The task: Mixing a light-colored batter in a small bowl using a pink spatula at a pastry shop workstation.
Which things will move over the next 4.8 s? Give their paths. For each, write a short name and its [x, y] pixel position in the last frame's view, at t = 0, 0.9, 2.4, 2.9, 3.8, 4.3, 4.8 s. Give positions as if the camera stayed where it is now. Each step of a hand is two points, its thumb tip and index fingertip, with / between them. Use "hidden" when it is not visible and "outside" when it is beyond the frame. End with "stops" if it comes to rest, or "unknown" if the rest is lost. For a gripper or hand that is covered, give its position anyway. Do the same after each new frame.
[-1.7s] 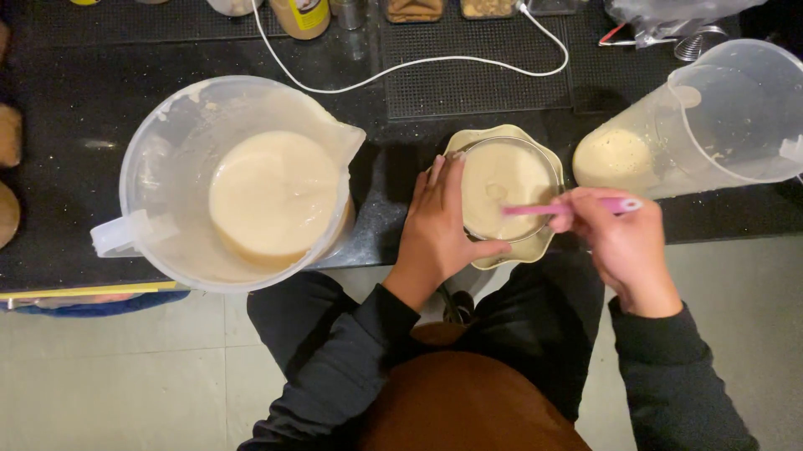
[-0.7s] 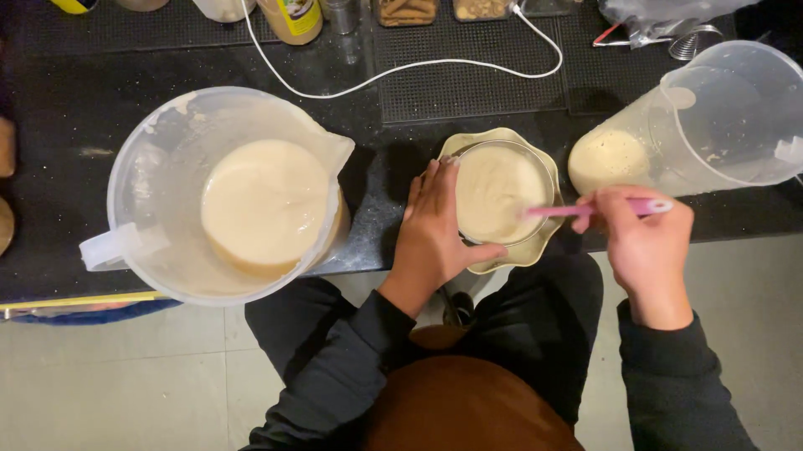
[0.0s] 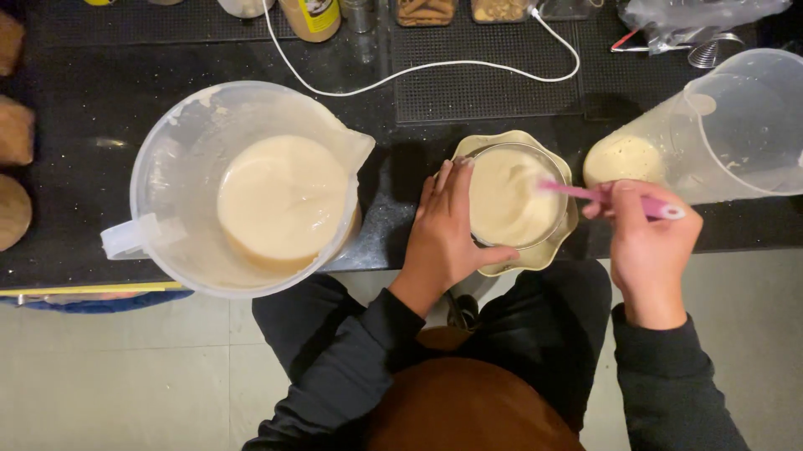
pink silicone spatula: [596, 195] [566, 213] [555, 225] [573, 201] [597, 207] [564, 213] [546, 221]
right hand: [619, 183]/[600, 189] [569, 204]/[561, 217] [566, 216]/[556, 227] [587, 190]/[572, 194] [603, 198]/[593, 209] [581, 206]/[571, 208] [548, 253]/[538, 233]

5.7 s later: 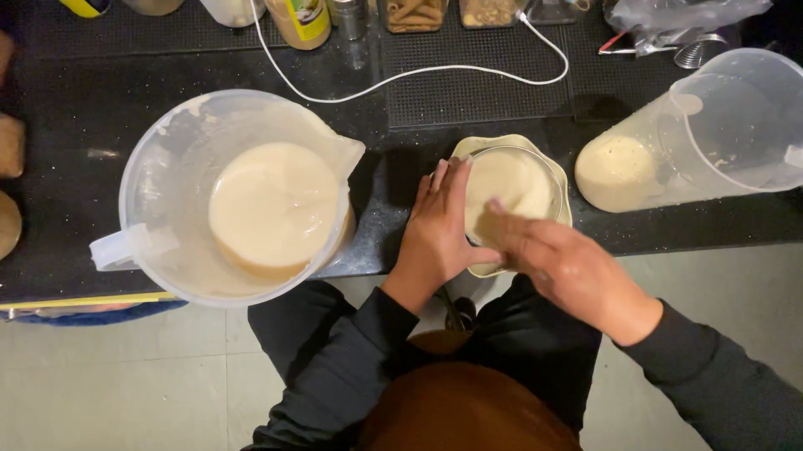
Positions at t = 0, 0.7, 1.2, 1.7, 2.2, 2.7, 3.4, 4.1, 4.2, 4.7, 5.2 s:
pink silicone spatula: [517, 228] [544, 229] [529, 217] [530, 252] [540, 257] [540, 217] [543, 239] [548, 246] [547, 216] [530, 217] [527, 255]
right hand: [517, 261]/[490, 227] [536, 265]/[532, 249] [522, 242]/[514, 232] [524, 269]/[508, 256] [547, 300]/[523, 281] [543, 258]/[530, 232] [542, 268]/[526, 256] [544, 263]/[534, 254] [545, 242]/[536, 231] [529, 239]/[519, 228] [536, 284]/[518, 271]

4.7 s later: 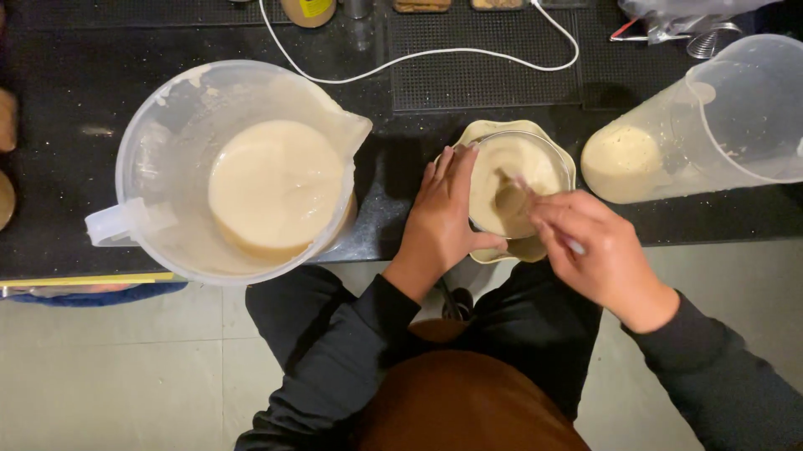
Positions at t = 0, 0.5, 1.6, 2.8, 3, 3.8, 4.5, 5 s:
pink silicone spatula: [537, 204] [533, 242] [657, 259] [631, 274] [630, 271] [535, 272] [504, 270] [545, 267]
round metal sieve: [517, 184] [518, 184] [518, 185] [537, 178] [549, 174] [597, 150] [628, 173] [590, 161]
left hand: [498, 251]/[473, 147] [503, 243]/[473, 149] [519, 252]/[478, 153] [563, 238]/[554, 123] [568, 238]/[556, 111] [617, 206]/[589, 43] [644, 231]/[618, 73] [613, 211]/[577, 69]
right hand: [535, 226]/[526, 215] [541, 272]/[523, 259] [727, 290]/[711, 289] [668, 308]/[657, 298] [641, 315]/[640, 303] [530, 307]/[520, 299] [500, 270]/[495, 280] [539, 279]/[532, 291]

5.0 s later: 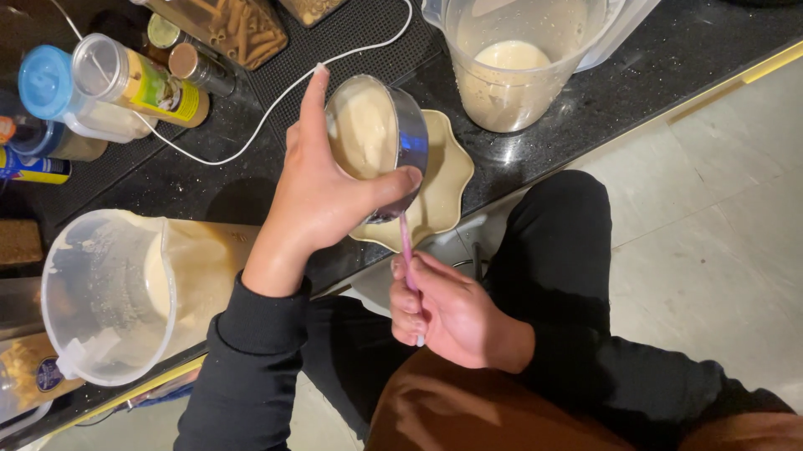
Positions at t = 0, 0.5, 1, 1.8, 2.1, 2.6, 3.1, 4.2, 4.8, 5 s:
pink silicone spatula: [408, 251] [459, 222] [455, 218] [405, 239] [439, 211] [460, 212] [412, 240] [465, 196] [457, 166] [438, 162]
round metal sieve: [374, 144] [360, 148] [363, 149] [373, 151] [366, 154] [361, 158] [373, 162] [360, 164] [352, 164] [348, 165]
left hand: [410, 180]/[320, 70] [397, 177]/[306, 82] [399, 181]/[310, 82] [409, 190]/[320, 84] [400, 186]/[312, 93] [396, 187]/[311, 96] [406, 201]/[319, 98] [398, 194]/[307, 105] [399, 203]/[302, 100] [396, 210]/[299, 100]
right hand: [409, 263]/[399, 280] [474, 255]/[471, 240] [481, 246]/[475, 225] [405, 231]/[399, 253] [446, 228]/[436, 246] [484, 244]/[481, 225] [408, 227]/[404, 248] [495, 229]/[492, 212] [450, 204]/[480, 223] [446, 204]/[463, 227]

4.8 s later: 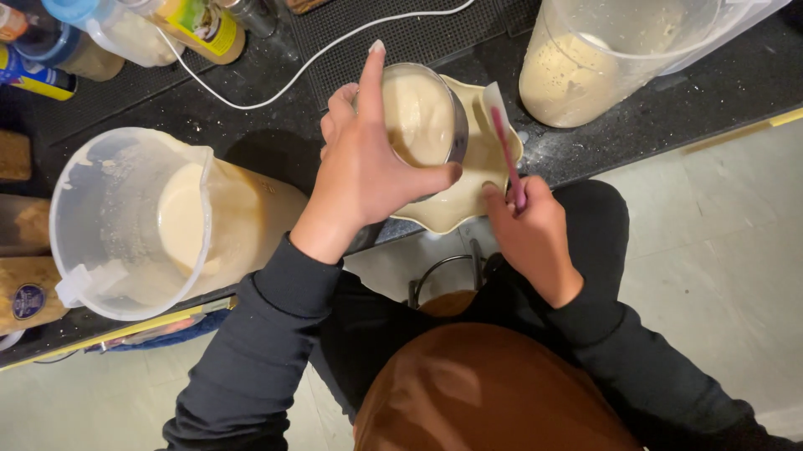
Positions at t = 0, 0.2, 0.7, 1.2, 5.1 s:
pink silicone spatula: [507, 150] [487, 143] [553, 121] outside hidden
round metal sieve: [417, 125] [413, 124] [414, 111] outside outside
cream scalloped bowl: [453, 157] [449, 157] [451, 170] [697, 41] hidden
left hand: [459, 174]/[376, 46] [455, 181]/[374, 45] [471, 186]/outside outside [666, 32]/outside
right hand: [491, 189]/[518, 213] [487, 187]/[499, 215] [511, 191]/[518, 218] outside unknown

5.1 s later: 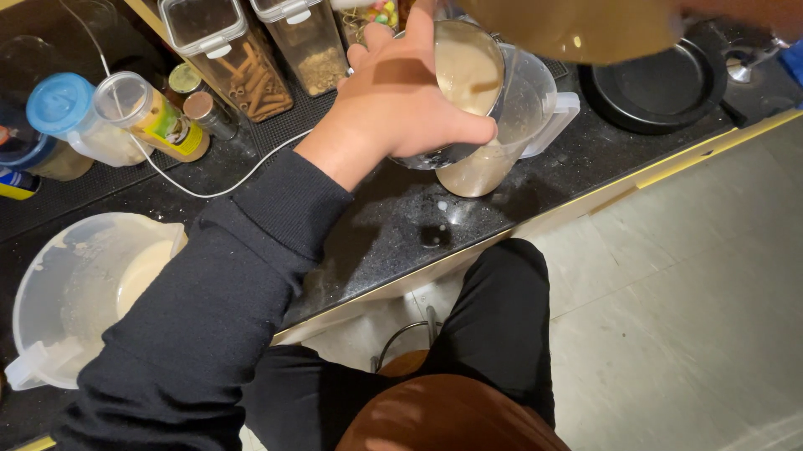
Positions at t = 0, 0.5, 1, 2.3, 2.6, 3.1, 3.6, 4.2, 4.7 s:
pink silicone spatula: hidden hidden hidden [461, 175] [411, 200] [414, 212] [350, 220] [327, 249] [324, 251]
round metal sieve: [449, 88] [442, 95] [440, 93] [352, 177] [342, 216] [338, 228] [337, 228] stops
cream scalloped bowl: hidden hidden [567, 55] [378, 211] [356, 233] [339, 234] stops
left hand: [487, 137]/[435, 5] [482, 142]/[426, 10] [479, 141]/[425, 7] [399, 231]/[330, 103] [384, 259]/[330, 164] [384, 264]/[325, 182] [378, 269]/[297, 212] [368, 277]/[293, 213] [365, 273]/[293, 211]

